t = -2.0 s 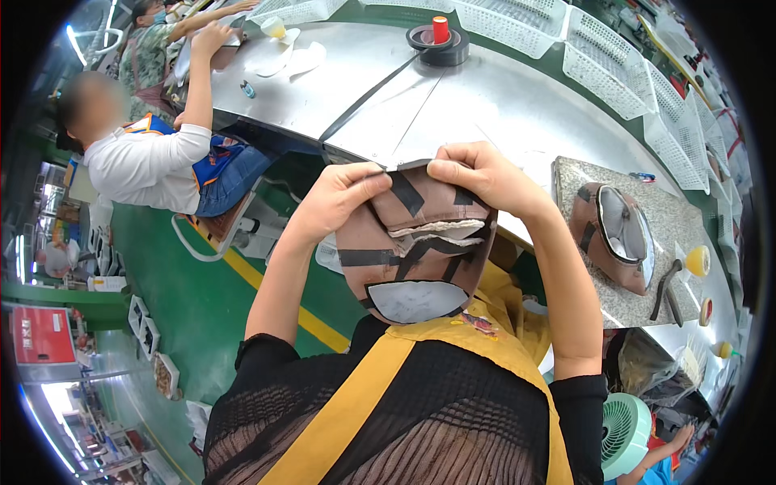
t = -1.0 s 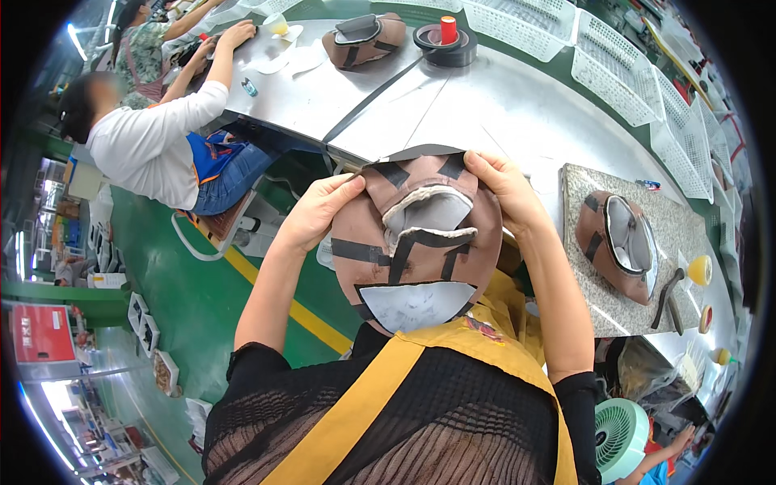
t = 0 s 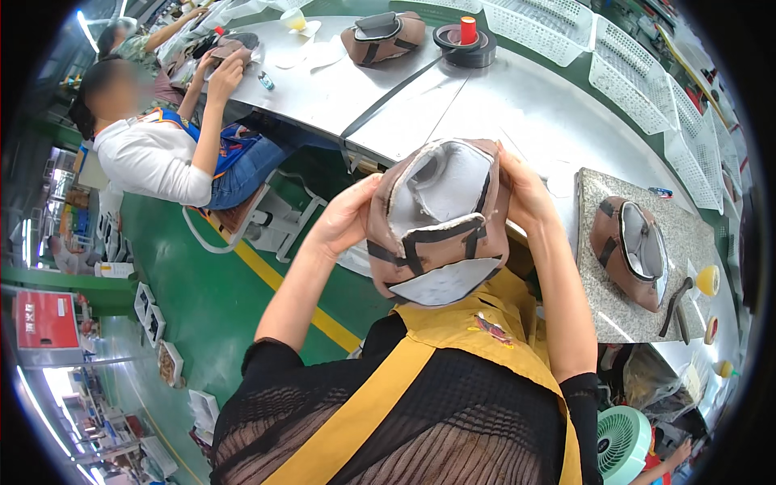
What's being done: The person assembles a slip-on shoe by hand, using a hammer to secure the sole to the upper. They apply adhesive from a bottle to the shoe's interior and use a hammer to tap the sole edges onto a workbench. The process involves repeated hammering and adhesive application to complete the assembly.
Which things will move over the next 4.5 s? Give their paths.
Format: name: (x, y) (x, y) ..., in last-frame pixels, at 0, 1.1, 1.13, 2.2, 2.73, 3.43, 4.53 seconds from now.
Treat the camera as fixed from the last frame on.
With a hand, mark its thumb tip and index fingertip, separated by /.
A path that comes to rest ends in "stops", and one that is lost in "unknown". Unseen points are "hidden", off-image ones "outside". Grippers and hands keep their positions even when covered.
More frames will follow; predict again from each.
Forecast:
brown fur-lined shoe upper: (439, 222) (419, 265) (419, 265) (471, 202) (477, 198) (450, 193) (480, 276)
left hand: (375, 177)/(395, 172) (380, 275)/(405, 241) (377, 272)/(404, 237) (421, 152)/(439, 162) (440, 156)/(456, 161) (417, 159)/(417, 150) (429, 265)/(458, 234)
right hand: (500, 144)/(481, 146) (419, 268)/(413, 243) (425, 267)/(419, 245) (511, 113)/(497, 138) (516, 102)/(502, 119) (455, 212)/(462, 201) (562, 319)/(565, 285)

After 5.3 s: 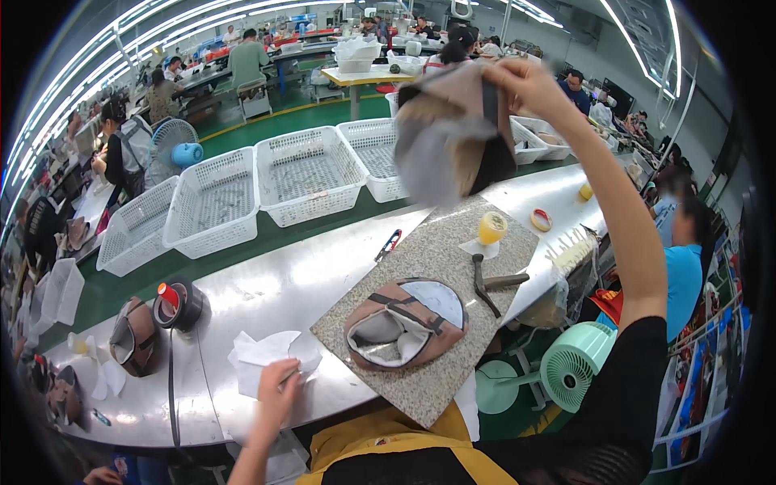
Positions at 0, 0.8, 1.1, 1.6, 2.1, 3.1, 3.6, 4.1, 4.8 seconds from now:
brown fur-lined shoe upper: (404, 325) (404, 325) (404, 325) (404, 325) (404, 325) (404, 325) (404, 325) (394, 349) (403, 375)
white plastic basket: (440, 123) (440, 123) (440, 123) (439, 119) (454, 129) (479, 179) (479, 179) hidden hidden
left hand: (298, 379)/(295, 365) (334, 391)/(329, 380) (331, 402)/(321, 386) (329, 412)/(312, 394) (332, 406)/(312, 383) (338, 388)/(336, 373) (374, 372)/(378, 352) (392, 379)/(384, 369) (397, 374)/(403, 368)
right hand: (484, 71)/(485, 79) (520, 196)/(523, 193) (491, 182)/(492, 176) (429, 144)/(441, 135) (444, 160)/(458, 157) (467, 333)/(457, 320) (460, 366)/(456, 358) (421, 317)/(417, 306) (473, 347)/(463, 333)

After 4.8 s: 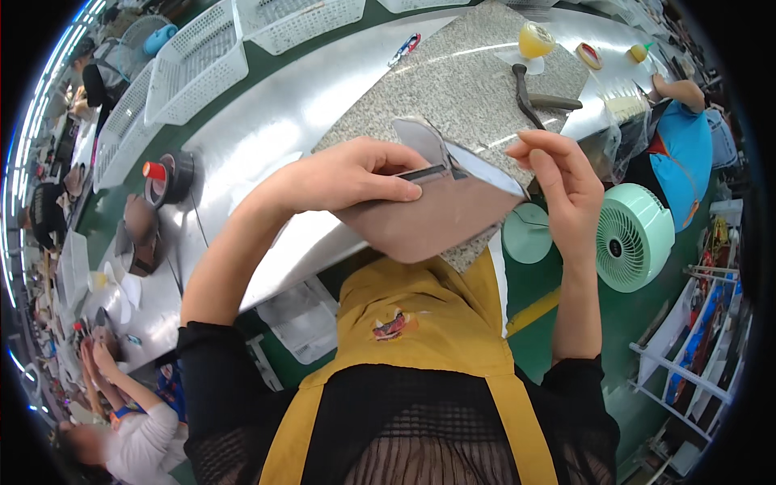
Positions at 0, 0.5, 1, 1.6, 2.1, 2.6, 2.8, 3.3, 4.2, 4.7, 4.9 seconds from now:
brown fur-lined shoe upper: (430, 198) (465, 272) (463, 207) (445, 189) (449, 191) (459, 187) (456, 185) (451, 181) (452, 209) (482, 274) (483, 295)
left hand: (421, 194)/(429, 187) (455, 262)/(465, 244) (426, 196)/(443, 190) (385, 176)/(412, 172) (376, 146)/(382, 143) (454, 232)/(456, 161) (428, 220)/(438, 168) (395, 253)/(411, 217) (401, 273)/(410, 251) (464, 263)/(457, 265) (472, 283)/(464, 277)
right hand: (529, 161)/(514, 139) (526, 229)/(511, 219) (532, 209)/(538, 190) (505, 198)/(483, 190) (525, 203)/(519, 200) (517, 177)/(510, 171) (521, 179)/(515, 174) (523, 192)/(516, 191) (484, 169)/(479, 160) (563, 274)/(561, 270) (579, 276)/(571, 276)

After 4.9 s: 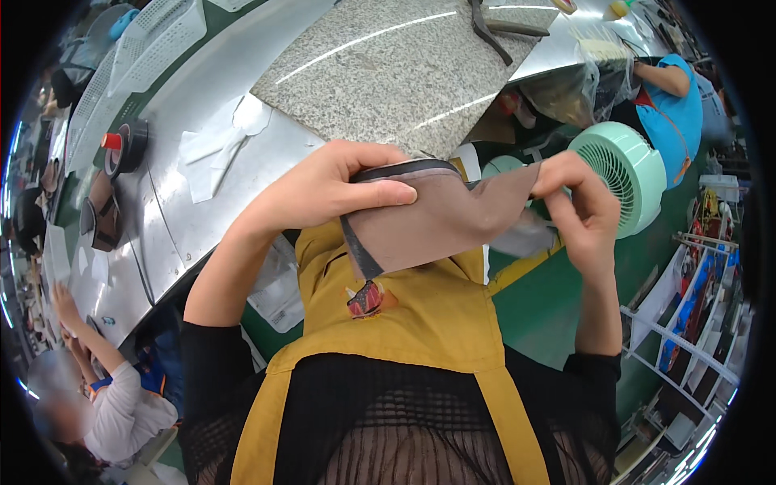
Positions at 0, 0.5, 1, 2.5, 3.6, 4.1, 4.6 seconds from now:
brown fur-lined shoe upper: (436, 218) (414, 262) (432, 249) (437, 203) (433, 205) (430, 205) (424, 205)
cobbler's hammer: (496, 28) (496, 28) (496, 28) (496, 28) (494, 187) (493, 187) (480, 212)
left hand: (414, 193)/(409, 194) (381, 253)/(385, 230) (400, 247)/(404, 230) (426, 185)/(431, 177) (412, 194)/(428, 177) (402, 194)/(421, 177) (398, 191)/(420, 176)
right hand: (557, 190)/(546, 186) (452, 218)/(448, 226) (473, 231)/(474, 224) (528, 43)/(520, 22) (480, 199)/(474, 172) (478, 199)/(469, 171) (474, 220)/(460, 184)

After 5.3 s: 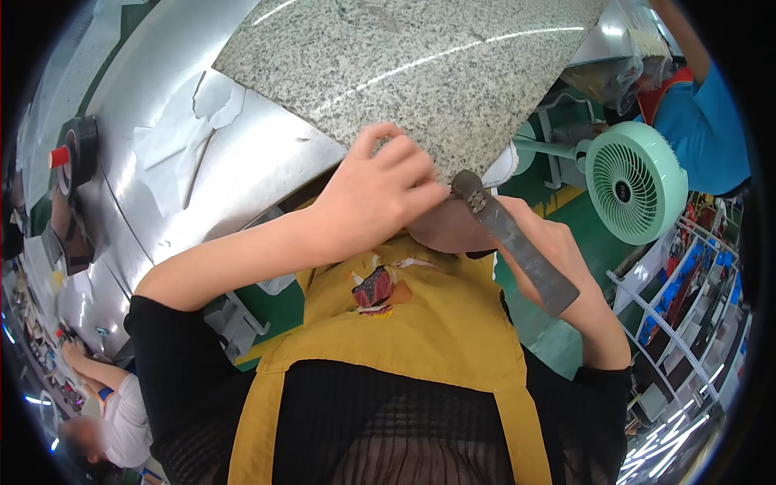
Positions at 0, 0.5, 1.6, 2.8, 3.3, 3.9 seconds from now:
brown fur-lined shoe upper: (446, 222) (443, 220) (440, 221) (441, 222) (430, 221) (427, 222)
cobbler's hammer: (514, 240) (513, 236) (504, 225) (521, 234) (496, 242) (482, 247)
left hand: (415, 196)/(436, 186) (402, 200)/(423, 187) (408, 195)/(412, 185) (399, 193)/(423, 183) (400, 191)/(415, 183) (392, 192)/(412, 185)
right hand: (502, 249)/(490, 202) (499, 244)/(486, 198) (487, 237)/(472, 194) (501, 250)/(491, 196) (481, 247)/(474, 206) (476, 247)/(463, 200)

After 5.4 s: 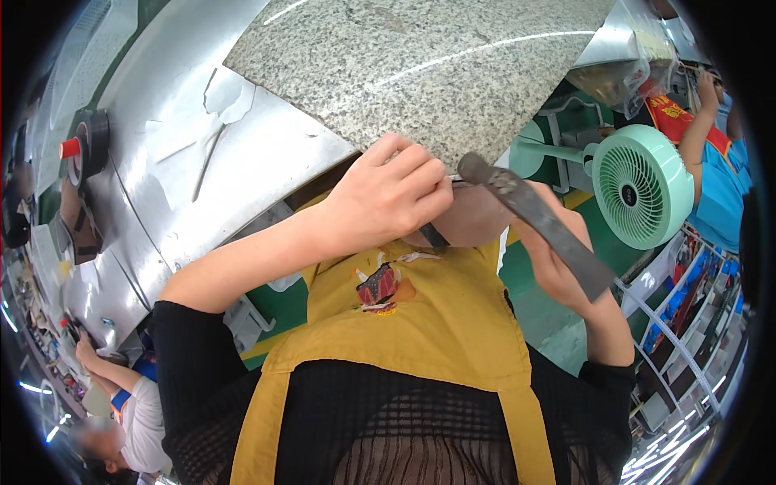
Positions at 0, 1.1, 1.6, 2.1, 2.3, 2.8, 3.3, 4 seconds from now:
brown fur-lined shoe upper: (458, 216) (447, 216) (442, 218) (450, 220) (441, 225) (440, 223) stops
cobbler's hammer: (536, 222) (525, 226) (497, 237) (547, 211) (542, 219) (535, 220) (535, 227) (522, 224)
left hand: (420, 197)/(440, 185) (402, 201)/(418, 188) (400, 198)/(413, 186) (422, 194)/(425, 187) (437, 182)/(440, 178) (413, 198)/(437, 188) (401, 200)/(425, 187) (398, 197)/(414, 188)
right hand: (510, 238)/(502, 187) (503, 226)/(491, 192) (488, 239)/(471, 197) (514, 224)/(505, 191) (525, 218)/(520, 212) (512, 233)/(503, 201) (503, 245)/(496, 196) (487, 244)/(478, 192)

